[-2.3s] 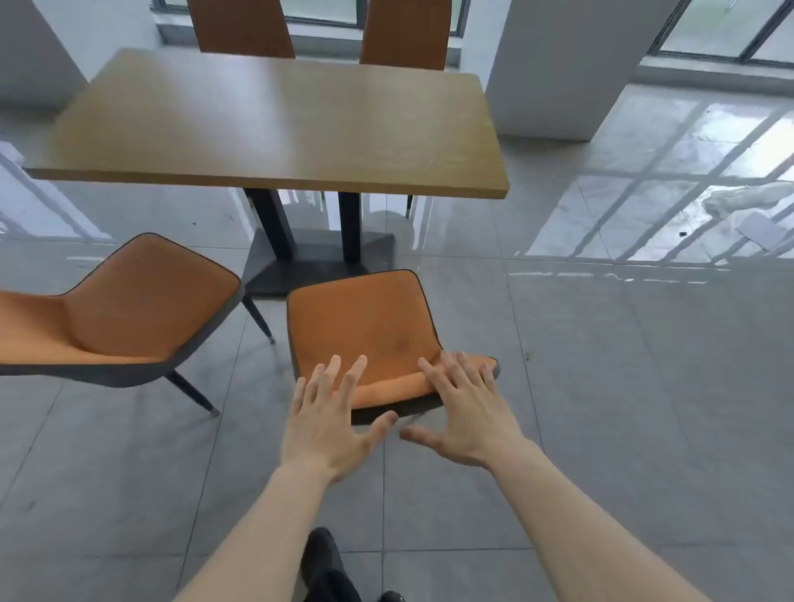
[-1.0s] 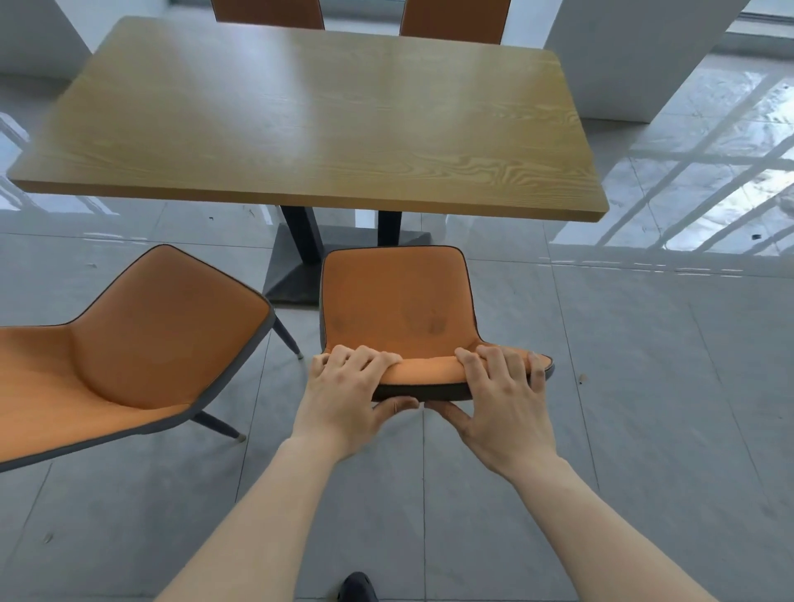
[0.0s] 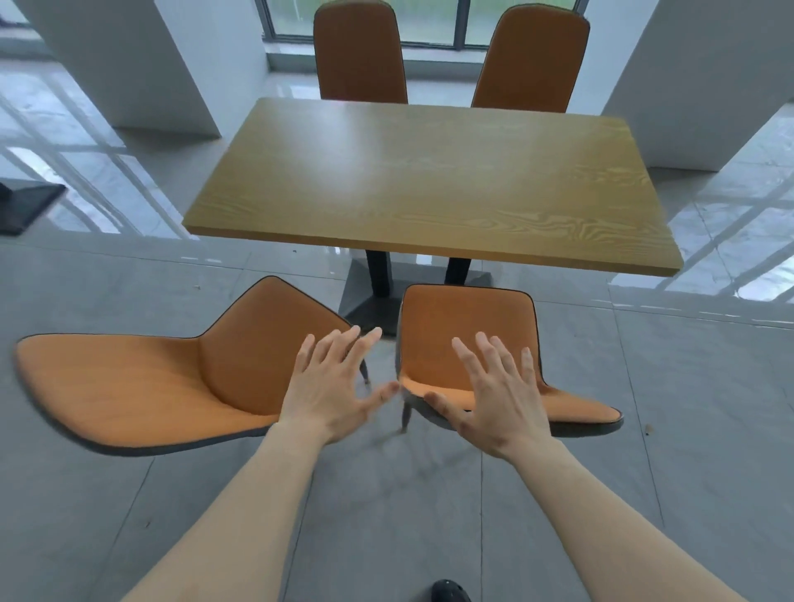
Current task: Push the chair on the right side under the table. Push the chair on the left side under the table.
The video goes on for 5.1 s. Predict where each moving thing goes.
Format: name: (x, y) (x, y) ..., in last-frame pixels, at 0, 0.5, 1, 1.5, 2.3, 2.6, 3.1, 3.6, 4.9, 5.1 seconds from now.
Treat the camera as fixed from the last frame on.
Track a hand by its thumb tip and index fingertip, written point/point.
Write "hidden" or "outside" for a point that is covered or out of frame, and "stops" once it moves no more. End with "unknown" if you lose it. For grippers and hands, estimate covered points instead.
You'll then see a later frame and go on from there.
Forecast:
orange chair with gray back: (217, 379) (217, 379) (220, 365) (232, 353) (274, 305) (265, 316) (246, 277) stops
left hand: (396, 378)/(378, 326) (83, 395)/(99, 338) (13, 410)/(75, 356) (66, 398)/(102, 364) (187, 324)/(191, 305) (174, 347)/(184, 328) (108, 278)/(127, 241) outside outside outside
right hand: (429, 388)/(456, 335) (120, 406)/(198, 356) (33, 424)/(116, 392) (99, 413)/(151, 388) (213, 335)/(241, 312) (201, 361)/(235, 338) (120, 285)/(185, 255) outside/(54, 117) outside outside

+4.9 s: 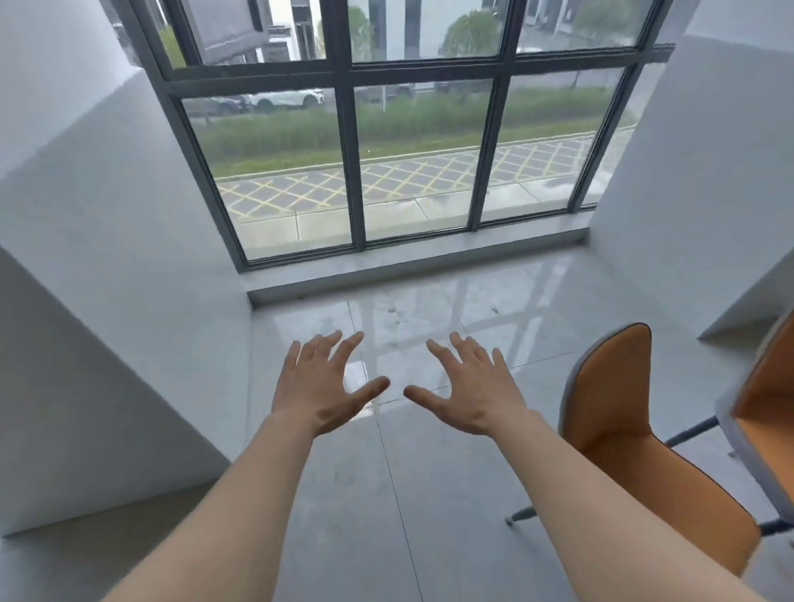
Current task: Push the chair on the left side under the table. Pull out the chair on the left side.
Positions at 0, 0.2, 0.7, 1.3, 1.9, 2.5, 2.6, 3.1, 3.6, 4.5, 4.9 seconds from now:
orange chair with gray back: (639, 453) (639, 453) (639, 453) (639, 453) (637, 439) (652, 460) (660, 472) (722, 553) (711, 559) (702, 564) (702, 564)
left hand: (384, 375)/(359, 328) (420, 307)/(405, 273) (558, 213)/(559, 192) (696, 276)/(740, 284) (604, 330)/(637, 354) (628, 343)/(642, 364) (641, 347)/(655, 372) (710, 406)/(726, 432) (704, 412)/(724, 438) outside outside
right hand: (408, 385)/(432, 337) (438, 313)/(461, 285) (575, 225)/(609, 224) (702, 292)/(748, 338) (595, 331)/(609, 376) (622, 345)/(623, 387) (634, 350)/(634, 393) (701, 409)/(703, 461) (700, 416)/(707, 470) outside outside

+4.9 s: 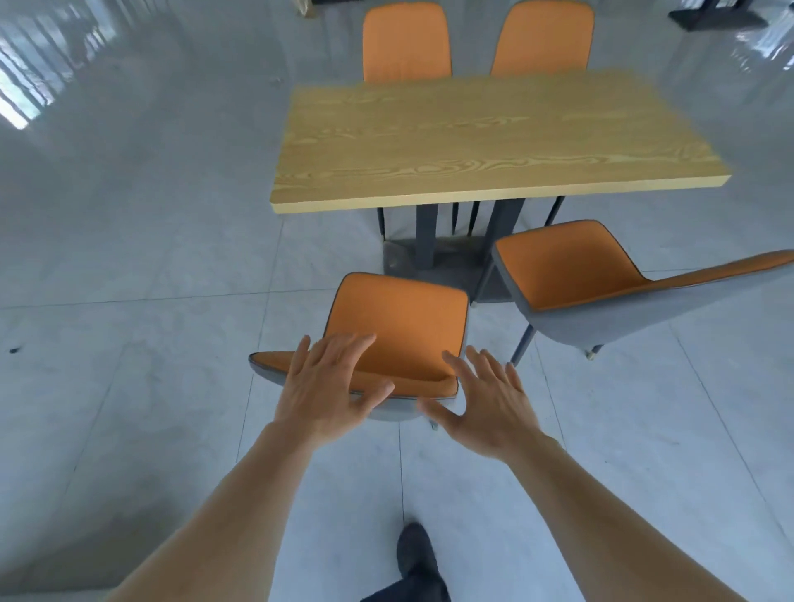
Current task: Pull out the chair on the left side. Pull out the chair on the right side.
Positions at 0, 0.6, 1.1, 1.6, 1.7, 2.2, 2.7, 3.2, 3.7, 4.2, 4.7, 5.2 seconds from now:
orange chair with gray back: (387, 345) (385, 346) (396, 315) (404, 286) (405, 285) (413, 291) stops
left hand: (389, 379)/(371, 330) (321, 386)/(321, 350) (356, 332)/(347, 313) (380, 276)/(368, 263) (382, 280)/(369, 267) (413, 291)/(395, 284) (422, 293)/(401, 286) (410, 297)/(394, 285) (443, 274)/(420, 250) (695, 253)/(651, 227) (764, 271)/(711, 263) (756, 280)/(697, 275)
right hand: (420, 399)/(443, 349) (353, 396)/(393, 367) (386, 337)/(414, 317) (408, 281)/(427, 274) (410, 283)/(427, 275) (445, 288)/(455, 276) (452, 293)/(462, 279) (443, 293)/(455, 281) (494, 287)/(511, 255) (739, 278)/(730, 237) (775, 277)/(747, 256) (762, 285)/(743, 274)

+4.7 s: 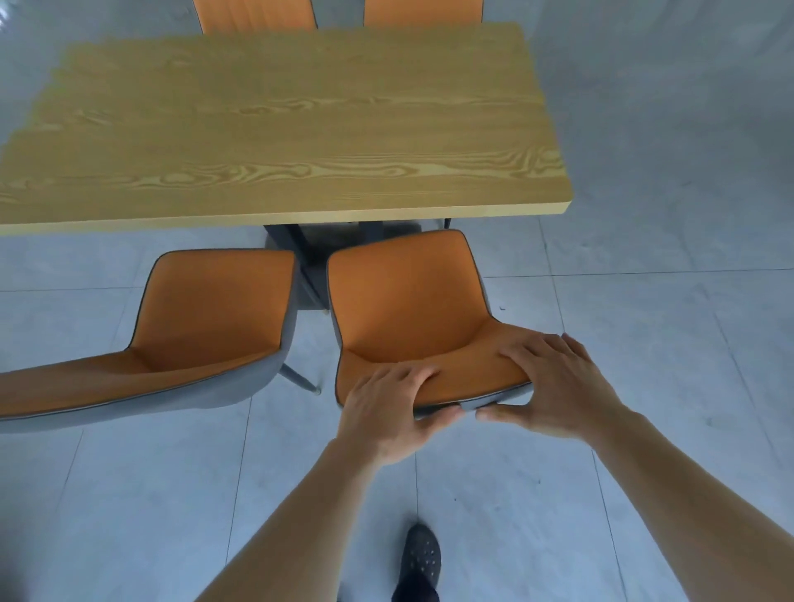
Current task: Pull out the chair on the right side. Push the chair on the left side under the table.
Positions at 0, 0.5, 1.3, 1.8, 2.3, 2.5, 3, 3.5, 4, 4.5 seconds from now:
orange chair with gray back: (422, 325) (411, 334) (385, 352) (417, 253) stops
left hand: (461, 405)/(438, 365) (428, 427)/(414, 382) (368, 457)/(371, 397) (372, 454)/(364, 376) (458, 398)/(437, 304) (608, 325)/(565, 237) outside outside outside outside
right hand: (479, 413)/(496, 353) (446, 430)/(483, 381) (392, 457)/(444, 408) (388, 463)/(439, 382) (494, 419)/(543, 324) (649, 341)/(681, 259) outside outside outside outside

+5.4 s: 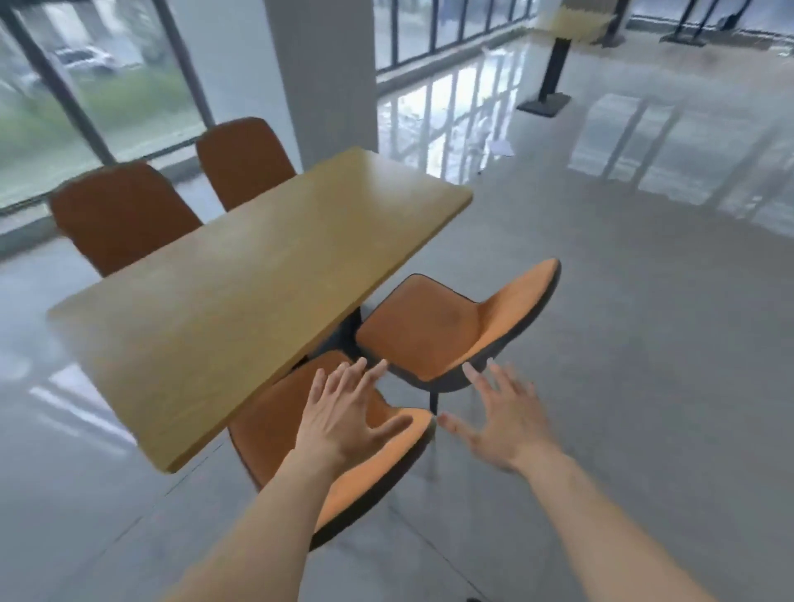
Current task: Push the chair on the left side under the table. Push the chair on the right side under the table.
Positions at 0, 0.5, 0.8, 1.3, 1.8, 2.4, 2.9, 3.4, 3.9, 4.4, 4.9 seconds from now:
orange chair with gray back: (316, 447) (316, 447) (331, 450) (356, 437) (355, 437) (349, 452) stops
left hand: (410, 412)/(383, 356) (354, 527)/(315, 481) (346, 513)/(324, 487) (394, 494)/(368, 478) (399, 492)/(371, 474) (473, 353)/(436, 342) (543, 301)/(505, 297) (545, 300)/(514, 308) (541, 299)/(510, 306) (535, 293)/(506, 300) (536, 291)/(507, 299)
right hand: (440, 411)/(467, 359) (364, 523)/(371, 458) (375, 494)/(371, 453) (422, 464)/(405, 439) (427, 464)/(406, 433) (498, 335)/(480, 308) (554, 291)/(518, 276) (556, 291)/(535, 293) (554, 293)/(531, 284) (548, 286)/(525, 281) (548, 285)/(526, 280)

